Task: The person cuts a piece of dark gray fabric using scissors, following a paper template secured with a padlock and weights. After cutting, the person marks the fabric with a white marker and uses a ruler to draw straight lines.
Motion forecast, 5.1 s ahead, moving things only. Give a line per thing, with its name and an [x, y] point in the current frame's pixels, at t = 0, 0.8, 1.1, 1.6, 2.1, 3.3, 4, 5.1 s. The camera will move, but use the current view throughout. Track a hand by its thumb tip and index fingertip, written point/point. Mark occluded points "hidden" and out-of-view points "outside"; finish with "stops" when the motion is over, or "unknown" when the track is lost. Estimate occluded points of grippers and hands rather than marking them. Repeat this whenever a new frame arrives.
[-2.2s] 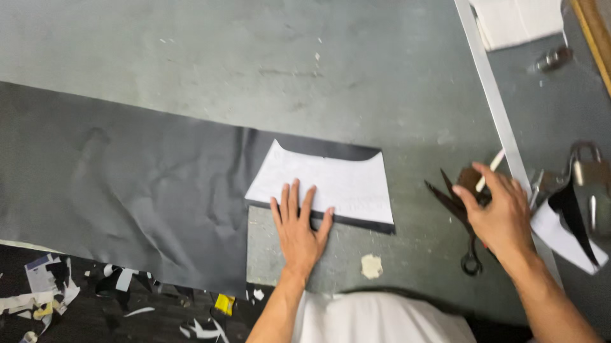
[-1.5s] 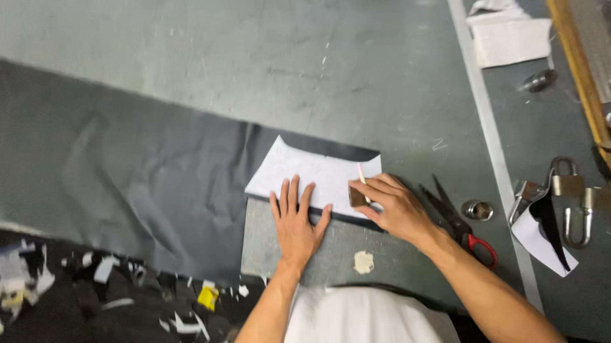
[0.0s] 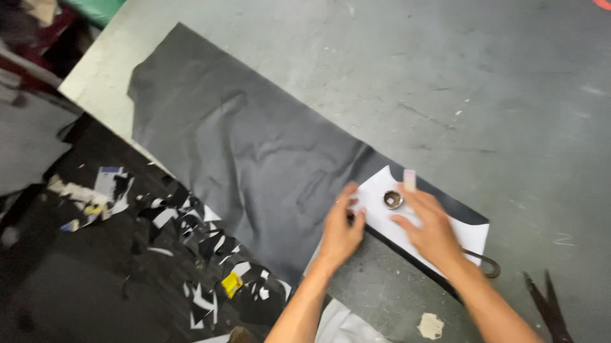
short metal socket: [393, 199] [421, 212] stops
white marker: [410, 183] outside outside outside stops
scissors with red and black handles: [552, 314] [552, 314] [552, 314] outside outside [551, 316] [545, 314] [556, 302]
left hand: [361, 211]/[352, 184] [310, 181]/[304, 169] [360, 213]/[351, 194] [434, 318]/[439, 314] [468, 318]/[474, 335] [471, 329]/[474, 340] [474, 330]/[477, 342] [484, 339]/outside
right hand: [391, 216]/[397, 184] [600, 301]/[608, 293] [599, 321]/[610, 312] outside outside outside outside outside

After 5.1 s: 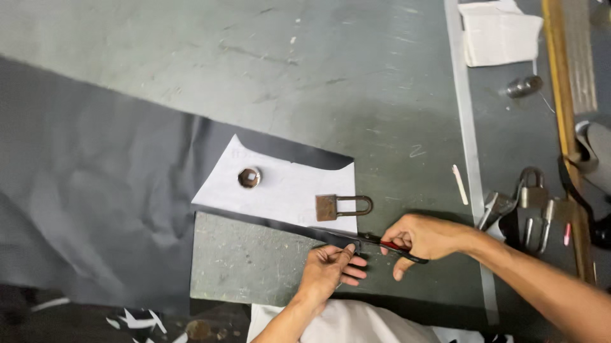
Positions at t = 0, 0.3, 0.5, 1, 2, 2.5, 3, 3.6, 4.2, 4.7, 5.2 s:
scissors with red and black handles: [370, 239] [370, 239] [366, 239] [356, 238] [333, 239] [323, 238] [309, 240] [296, 242] [285, 240] [276, 239] [266, 238]
left hand: [352, 245]/[359, 258] [354, 247]/[359, 260] [359, 247]/[364, 259] [290, 234]/[301, 237] [284, 237]/[291, 247] [252, 238]/[260, 242] [180, 203]/[196, 188] [182, 206]/[199, 190] [179, 208]/[199, 189] stops
right hand: [396, 279]/[392, 258] [397, 279]/[395, 258] [389, 280]/[390, 260] [378, 278]/[374, 258] [348, 280]/[348, 260] [340, 279]/[340, 258] [324, 281]/[324, 262] [308, 284]/[312, 263] [295, 283]/[301, 263] [284, 282]/[291, 262] [272, 281]/[281, 260]

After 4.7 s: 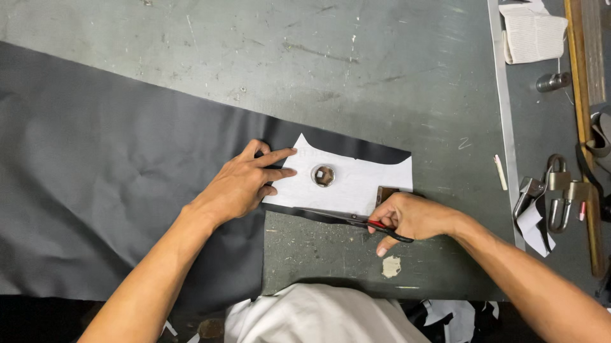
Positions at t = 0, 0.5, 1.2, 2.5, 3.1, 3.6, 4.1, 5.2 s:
scissors with red and black handles: [356, 220] [348, 219] [331, 220] [336, 220] [269, 253] [343, 271] [321, 280] [267, 279]
thin gray fabric strip with white backing: hidden hidden hidden [308, 249] [308, 249] [302, 219] [176, 206] [144, 165]
left hand: [273, 195]/[293, 175] [268, 195]/[293, 174] [265, 196]/[292, 175] [272, 193]/[297, 168] [273, 180]/[299, 164] [294, 217]/[302, 192] [234, 213]/[239, 207] [185, 158]/[197, 156]
right hand: [380, 256]/[377, 239] [372, 256]/[368, 238] [357, 256]/[353, 237] [352, 263]/[351, 245] [247, 291]/[257, 280] [329, 310]/[340, 291] [308, 312]/[316, 294] [263, 317]/[257, 304]

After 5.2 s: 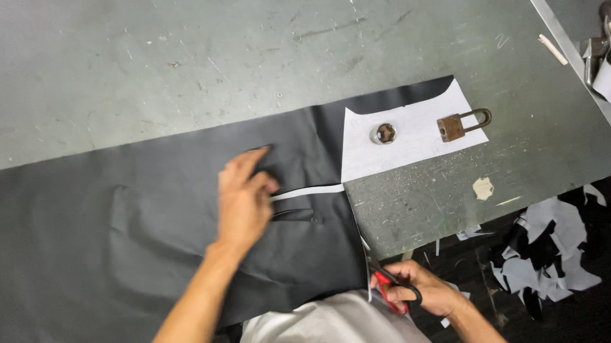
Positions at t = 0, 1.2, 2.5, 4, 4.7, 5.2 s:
scissors with red and black handles: [374, 264] [343, 233] [339, 222] [339, 186] [412, 155] [495, 123]
white paper template: [411, 135] [411, 135] [411, 135] [411, 135] [411, 135] [380, 131]
thin gray fabric strip with white backing: [275, 201] [284, 183] stops
left hand: [263, 191]/[272, 185] [342, 160]/[351, 153] [320, 149]/[352, 134] [315, 140]/[340, 93] [342, 128]/[345, 93] [460, 141]/[451, 133]
right hand: [389, 297]/[376, 289] [330, 266]/[330, 260] [325, 252]/[327, 250] [322, 210]/[324, 213] [408, 197]/[406, 184] [494, 153]/[490, 147]

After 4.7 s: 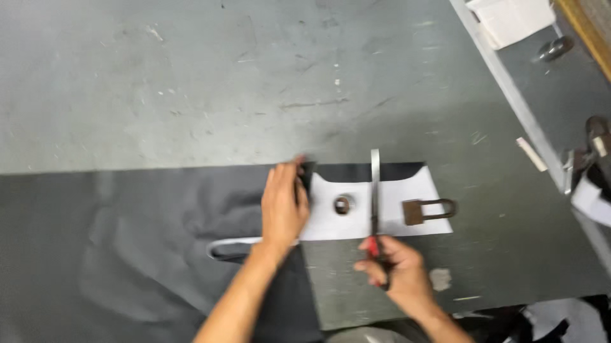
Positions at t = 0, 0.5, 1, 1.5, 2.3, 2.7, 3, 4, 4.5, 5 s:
scissors with red and black handles: [375, 224] [491, 209] [472, 194] [493, 223] [490, 221] [487, 221] [489, 228] [469, 252] [458, 253] [448, 252]
white paper template: [372, 209] [358, 192] [360, 195] [371, 210] [387, 215] stops
left hand: [298, 186]/[303, 157] [433, 221]/[424, 211] [423, 236]/[422, 219] [417, 283]/[413, 275] [429, 227]/[401, 211] [427, 227]/[401, 212] [426, 228]/[401, 213] [414, 231]/[403, 216] [412, 233]/[397, 214] [411, 234]/[394, 212]
right hand: [359, 265]/[362, 251] [483, 241]/[482, 234] [474, 230]/[474, 218] [528, 257]/[519, 245] [534, 251]/[517, 239] [529, 251]/[516, 237] [531, 261]/[517, 246] [497, 295]/[490, 278] [476, 294]/[471, 278] [461, 292]/[458, 277]

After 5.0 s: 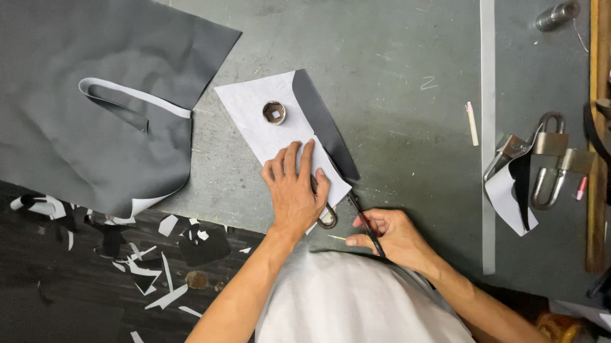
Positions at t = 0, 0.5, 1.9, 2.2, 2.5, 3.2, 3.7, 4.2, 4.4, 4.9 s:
scissors with red and black handles: [354, 203] [350, 200] [368, 168] [370, 168] [338, 197] [345, 188] [341, 182] [336, 179] [329, 171] [327, 166]
left hand: [319, 172]/[308, 142] [318, 172]/[307, 141] [321, 172]/[307, 139] [321, 171]/[306, 138] [316, 170]/[309, 138] [291, 143]/[273, 116] [287, 128]/[282, 101] [282, 127]/[284, 97] [281, 128]/[286, 96] [281, 132]/[290, 94]
right hand: [348, 242]/[354, 229] [341, 238]/[347, 225] [382, 210]/[381, 195] [379, 209]/[381, 197] [338, 225]/[342, 232] [343, 228]/[350, 223] [339, 221]/[347, 213] [331, 216]/[338, 211] [325, 209]/[332, 205] [318, 202]/[327, 200]

